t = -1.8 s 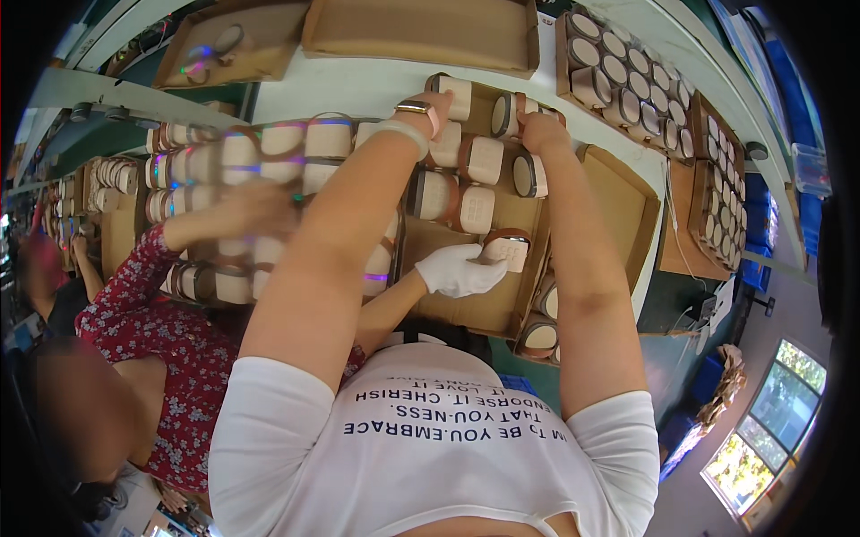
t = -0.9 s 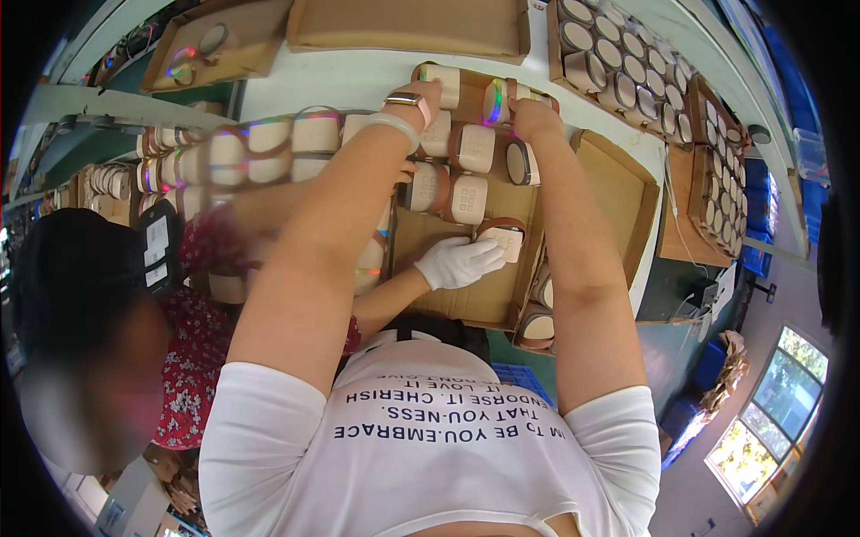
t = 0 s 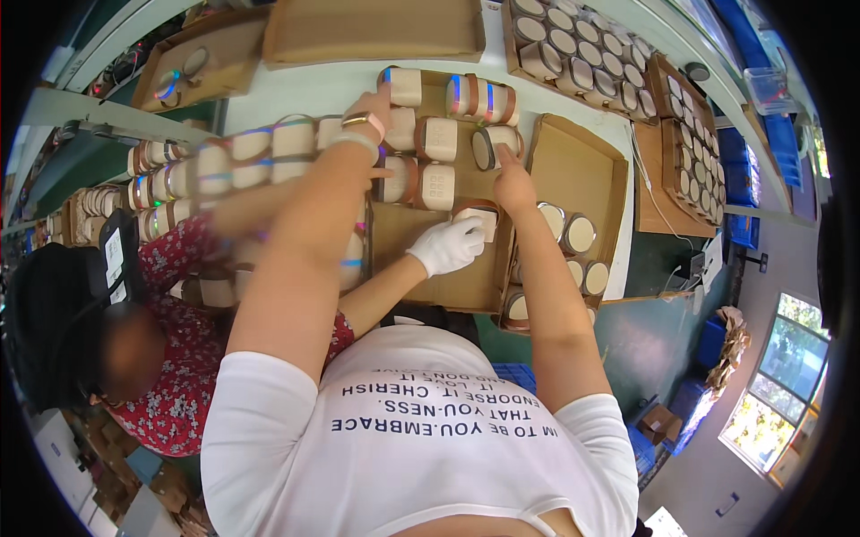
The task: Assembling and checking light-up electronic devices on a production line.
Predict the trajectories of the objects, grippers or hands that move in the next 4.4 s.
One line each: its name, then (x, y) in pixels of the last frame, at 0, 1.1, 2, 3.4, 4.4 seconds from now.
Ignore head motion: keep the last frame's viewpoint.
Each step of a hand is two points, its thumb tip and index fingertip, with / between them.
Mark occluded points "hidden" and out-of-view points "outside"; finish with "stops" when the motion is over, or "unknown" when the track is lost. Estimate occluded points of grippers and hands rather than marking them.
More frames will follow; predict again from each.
cream light-up speaker with brown strap: (496, 146) (503, 147) (507, 146) (521, 159) (521, 159)
left hand: (392, 114)/(383, 92) (418, 199)/(430, 178) (429, 201)/(439, 181) (442, 202)/(455, 185) (442, 204)/(456, 187)
right hand: (503, 171)/(499, 144) (470, 167)/(464, 134) (495, 170)/(479, 127) (496, 225)/(496, 198) (502, 237)/(505, 215)

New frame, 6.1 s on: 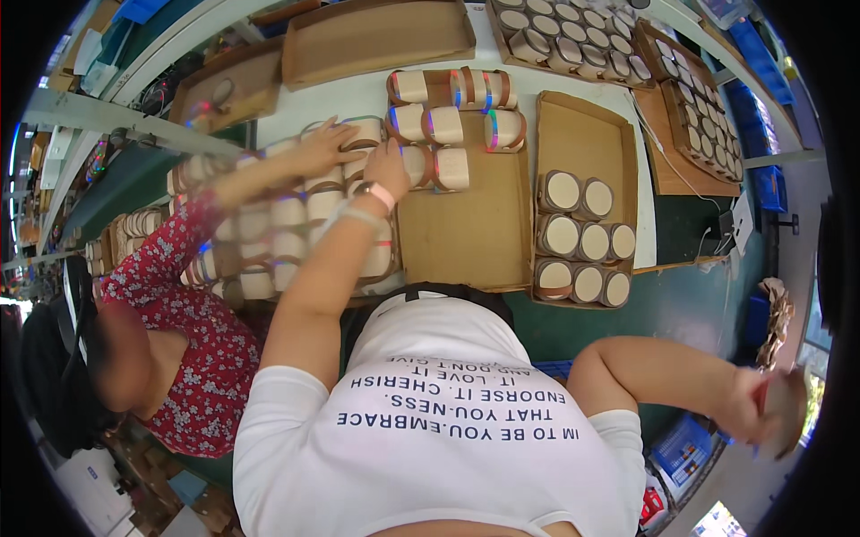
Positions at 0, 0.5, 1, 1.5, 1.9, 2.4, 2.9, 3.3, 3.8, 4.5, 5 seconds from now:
cream light-up speaker with brown strap: (782, 409) (744, 377) (750, 233) (449, 247) (427, 259) (430, 253) stops
cream light-up speaker with brown strap: (415, 166) (415, 166) (416, 196) (387, 155) (380, 157) (520, 193) (785, 431) (737, 237) (470, 251) (471, 242) (480, 240)
cream light-up speaker with brown strap: (451, 168) (451, 168) (451, 168) (451, 168) (451, 168) (451, 168) (451, 168) (448, 165) (423, 129) (446, 156) (591, 182)
left hand: (401, 166)/(392, 133) (409, 166)/(427, 150) (416, 180)/(430, 171) (373, 160)/(384, 140) (341, 163)/(381, 142) (490, 241)/(506, 190) (434, 159)/(449, 136) (440, 181)/(440, 151) (377, 145)/(421, 131) (454, 192)/(418, 137) (454, 204)/(474, 159)
right hand: (782, 378)/(779, 414) (774, 417)/(804, 374) (772, 284)/(769, 235) (450, 269)/(458, 223) (430, 278)/(417, 232) (533, 212)/(530, 172) (772, 347)/(792, 335) (714, 243)/(714, 215) (479, 262)/(469, 225) (460, 248)/(462, 194) (567, 210)/(618, 175)

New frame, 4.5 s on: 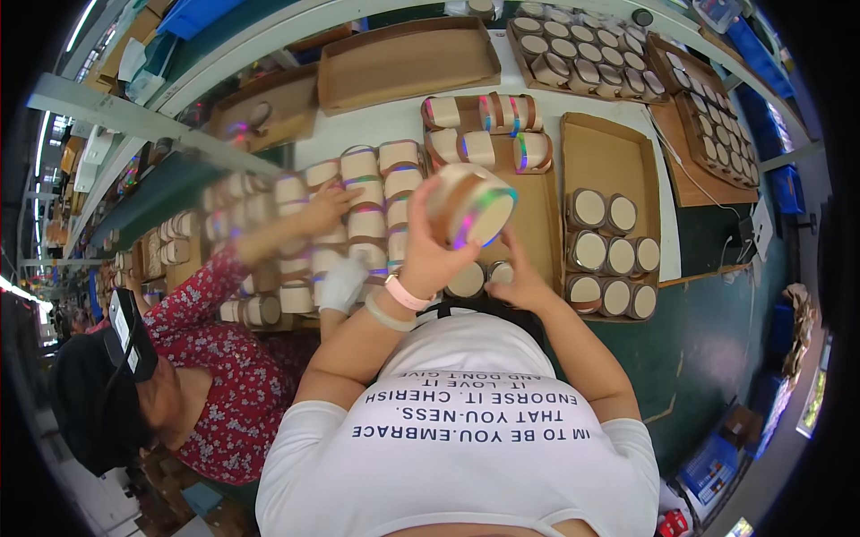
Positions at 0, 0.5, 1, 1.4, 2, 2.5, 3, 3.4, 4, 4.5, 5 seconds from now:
cream light-up speaker with brown strap: (470, 207) (622, 232) (595, 237) (552, 262) (547, 278) (556, 270) stops
cream light-up speaker with brown strap: (442, 148) (442, 148) (442, 148) (460, 167) (447, 174) (472, 181) (560, 227) (752, 329) (610, 195) (479, 219) (469, 229)
cream light-up speaker with brown strap: (477, 149) (477, 149) (477, 149) (477, 149) (477, 149) (477, 149) (477, 149) (495, 155) (449, 143) (428, 216) (412, 199)
left hand: (480, 241)/(443, 181) (483, 241)/(503, 196) (438, 153)/(460, 135) (442, 171)/(461, 144) (441, 210)/(436, 165) (472, 218)/(456, 176) (522, 243)/(516, 184) (477, 152)/(489, 116) (426, 157)/(455, 147) (437, 243)/(379, 198) (421, 253)/(403, 203)
right hand: (488, 286)/(492, 232) (597, 256)/(651, 227) (621, 259)/(610, 216) (547, 278)/(572, 243) (545, 293)/(534, 265) (523, 287)/(524, 239) (557, 235)/(577, 201) (657, 275)/(686, 247) (636, 215)/(623, 195) (468, 246)/(460, 203) (471, 248)/(457, 209)

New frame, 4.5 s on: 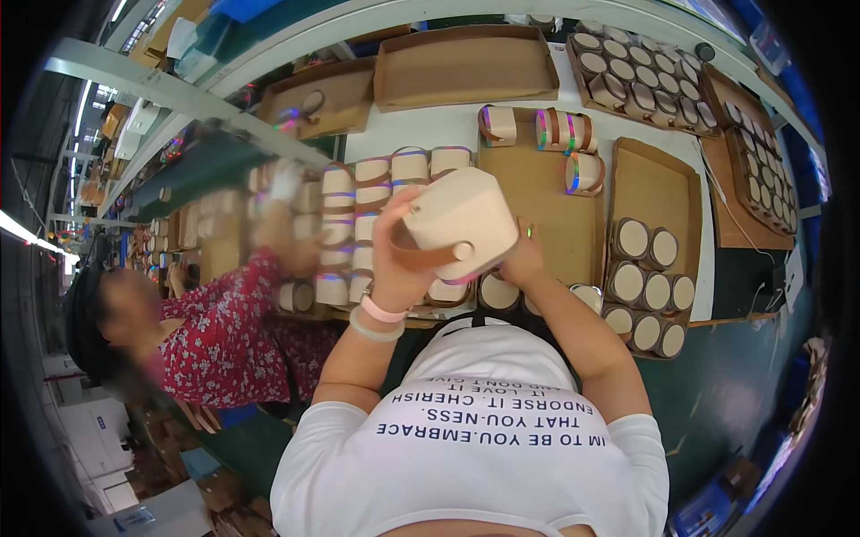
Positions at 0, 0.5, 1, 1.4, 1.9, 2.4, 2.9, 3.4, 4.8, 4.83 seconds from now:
cream light-up speaker with brown strap: (517, 239) (505, 248) hidden hidden hidden (501, 247) stops
cream light-up speaker with brown strap: (460, 226) (452, 204) (556, 222) (553, 221) (515, 224) (342, 159) (338, 120) (341, 119) (355, 128) (346, 126)
clear bottle topped with white cloth: hidden hidden hidden hidden hidden outside outside (445, 104) (461, 101) (455, 104)
left hand: (464, 255)/(407, 198) (446, 263)/(435, 208) (485, 222)/(524, 220) (487, 215)/(530, 215) (447, 211)/(496, 207) (297, 180)/(340, 139) (279, 143)/(342, 102) (332, 146)/(324, 103) (335, 150)/(291, 111) (331, 148)/(285, 111)
right hand: (502, 266)/(499, 220) (504, 268)/(496, 226) (553, 262)/(561, 187) (540, 235)/(559, 193) (562, 205)/(548, 184) outside outside (498, 118)/(467, 79) (506, 121)/(477, 70) (501, 128)/(471, 77)

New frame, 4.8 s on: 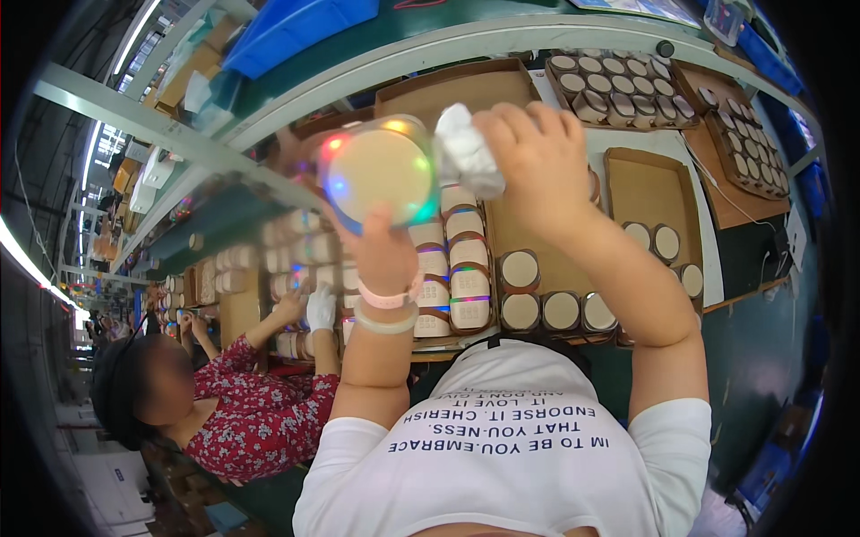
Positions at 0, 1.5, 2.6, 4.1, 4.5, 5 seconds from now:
cream light-up speaker with brown strap: (380, 176) (386, 181) (350, 176) (355, 202) (555, 237) hidden
clear bottle topped with white cloth: (473, 148) (474, 153) outside outside stops
left hand: (371, 197)/(317, 164) (370, 205)/(348, 169) (306, 204)/(344, 164) (346, 230)/(352, 186) (548, 290)/(538, 238) (550, 195)/(572, 165)
right hand: (513, 164)/(486, 123) (507, 174)/(491, 132) (434, 10)/outside (444, 47)/outside (556, 246)/(566, 202) (800, 286)/(815, 303)

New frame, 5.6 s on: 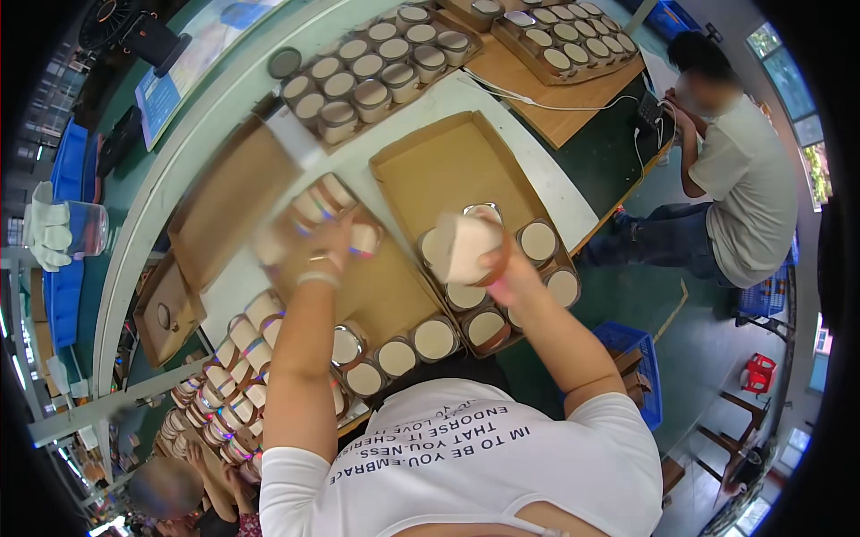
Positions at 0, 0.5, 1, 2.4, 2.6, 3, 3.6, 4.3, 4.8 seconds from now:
cream light-up speaker with brown strap: (473, 251) (371, 280) (373, 323) (368, 325) (368, 325) (368, 325) (368, 325) hidden hidden
cream light-up speaker with brown strap: (357, 238) (279, 300) (248, 360) (548, 206) (757, 276) (402, 271) (409, 290) (382, 317) (405, 298)
cream light-up speaker with brown strap: (273, 246) (273, 246) (273, 246) (273, 246) (275, 249) (274, 225) (268, 339) (344, 331) (455, 234)
left hand: (345, 230)/(350, 215) (270, 330)/(260, 288) (237, 377)/(249, 347) (278, 269)/(257, 243) (273, 259)/(275, 229) (274, 250)/(256, 232) (249, 386)/(265, 329) (352, 365)/(323, 339) (403, 314)/(393, 273)
right hand: (484, 262)/(477, 211) (375, 288)/(375, 248) (388, 334)/(354, 310) (537, 273)/(562, 242) (730, 282)/(739, 195) (412, 280)/(402, 242) (422, 309)/(387, 282) (352, 342)/(354, 293) (461, 267)/(471, 207)

